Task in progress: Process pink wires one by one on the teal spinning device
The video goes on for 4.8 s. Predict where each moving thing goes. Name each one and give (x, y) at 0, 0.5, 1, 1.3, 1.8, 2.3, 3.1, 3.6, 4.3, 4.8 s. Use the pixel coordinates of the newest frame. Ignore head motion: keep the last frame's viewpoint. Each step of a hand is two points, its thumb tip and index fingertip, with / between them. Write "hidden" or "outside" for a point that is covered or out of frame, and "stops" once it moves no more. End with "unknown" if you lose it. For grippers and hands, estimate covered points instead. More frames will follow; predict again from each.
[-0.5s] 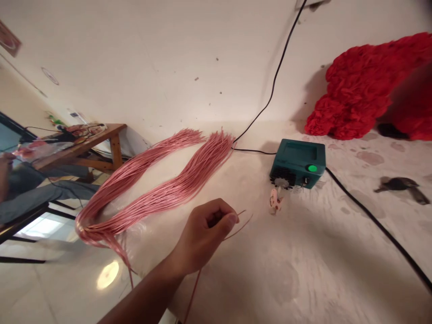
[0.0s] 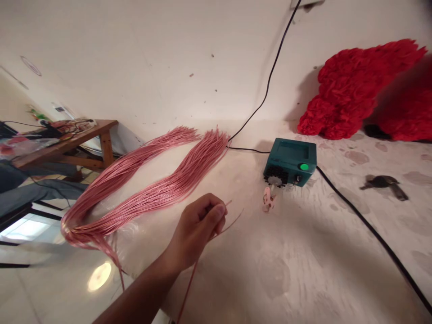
single pink wire: (194, 270) (205, 222) (209, 201) (215, 190) (213, 194) (218, 197) (216, 198) (217, 197) (219, 195) (220, 192)
left hand: (224, 204)/(220, 218) (219, 139)/(220, 141) (252, 151)/(253, 155) (256, 156)/(255, 161) (254, 152)/(254, 159) (255, 162)/(255, 168) (260, 169)/(256, 176) (261, 168)/(258, 175) stops

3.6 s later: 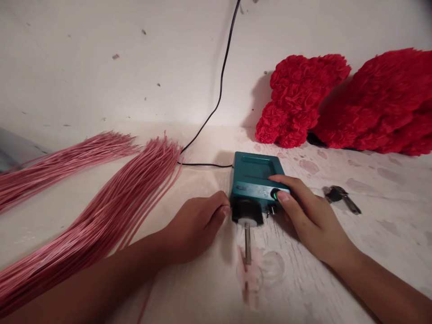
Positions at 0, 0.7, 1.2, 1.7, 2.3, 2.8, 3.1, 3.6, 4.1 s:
single pink wire: (148, 295) (148, 294) (150, 289) (152, 286) stops

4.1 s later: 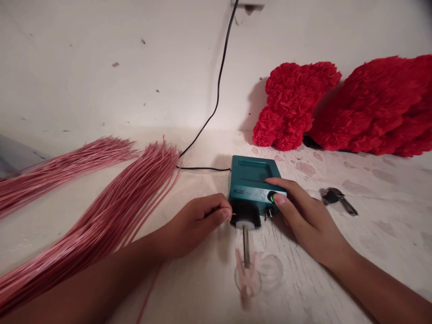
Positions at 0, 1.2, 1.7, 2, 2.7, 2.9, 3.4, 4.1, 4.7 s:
single pink wire: (151, 290) outside hidden hidden hidden outside hidden hidden hidden
left hand: (230, 209)/(225, 224) (192, 234)/(189, 256) unknown
right hand: (275, 195)/(267, 184) (294, 206)/(278, 185) unknown

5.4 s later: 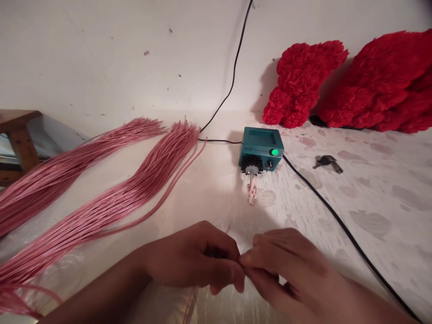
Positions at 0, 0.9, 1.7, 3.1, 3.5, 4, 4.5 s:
single pink wire: (190, 299) (181, 309) (175, 315) (178, 306) (177, 308) (177, 309) hidden
left hand: (246, 276)/(245, 297) (238, 258)/(235, 276) (236, 263)/(223, 276) (237, 261)/(235, 275) (230, 259)/(235, 270) (226, 254)/(229, 267) unknown
right hand: (251, 265)/(247, 278) (248, 241)/(245, 260) (243, 255)/(251, 269) (241, 257)/(249, 271) (242, 253)/(251, 266) (244, 247)/(254, 260) (265, 188)/(273, 202)

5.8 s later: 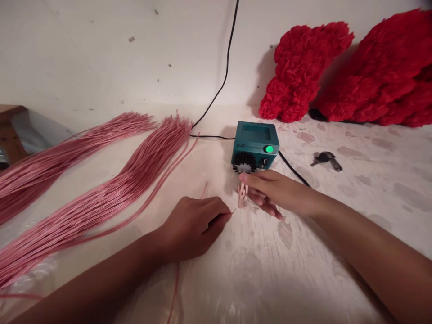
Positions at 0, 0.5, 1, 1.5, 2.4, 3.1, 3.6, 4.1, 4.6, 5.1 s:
single pink wire: (178, 279) (178, 279) (179, 289) (180, 302) (184, 284) (185, 287) (179, 322) outside (226, 195) (230, 192)
left hand: (223, 214)/(223, 222) (228, 217)/(225, 225) (226, 215)/(227, 223) (233, 218)/(233, 225) (233, 213)/(233, 219) (232, 211)/(232, 217) (236, 211)/(230, 224) (238, 212)/(233, 227) (236, 210)/(232, 225) (234, 211)/(232, 225)
right hand: (237, 177)/(256, 199) (237, 175)/(257, 195) (237, 176)/(253, 193) (239, 175)/(255, 194) (241, 175)/(255, 195) (238, 173)/(252, 197) (237, 172)/(250, 195) (239, 172)/(245, 196) (238, 172)/(253, 198) (273, 147)/(271, 150)

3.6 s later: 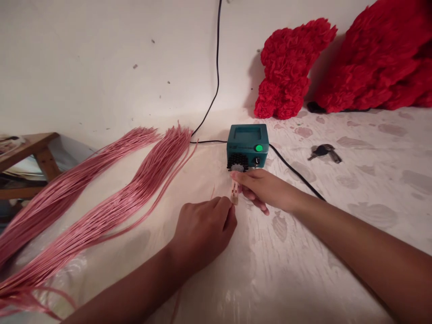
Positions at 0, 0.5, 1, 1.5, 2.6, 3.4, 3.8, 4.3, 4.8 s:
single pink wire: (178, 301) (175, 322) (219, 194) (223, 191) (230, 204) (232, 216) (227, 211) stops
left hand: (229, 208)/(224, 220) (230, 209)/(227, 222) (228, 207)/(226, 221) (227, 208)/(226, 221) (228, 209)/(224, 225) (228, 218)/(231, 230) (223, 212)/(229, 221) (224, 213)/(228, 225) (220, 213)/(227, 224)
right hand: (229, 172)/(243, 192) (231, 172)/(239, 194) (230, 172)/(245, 195) (260, 146)/(261, 149) (258, 145)/(256, 142) (266, 139)/(262, 135) (240, 208)/(223, 206) (239, 211)/(239, 216) (244, 196)/(239, 200)

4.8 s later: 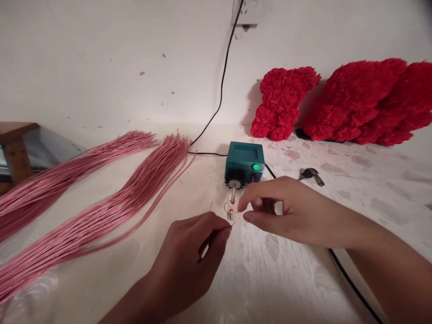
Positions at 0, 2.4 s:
right hand: (246, 215)/(241, 218) (274, 171)/(274, 175)

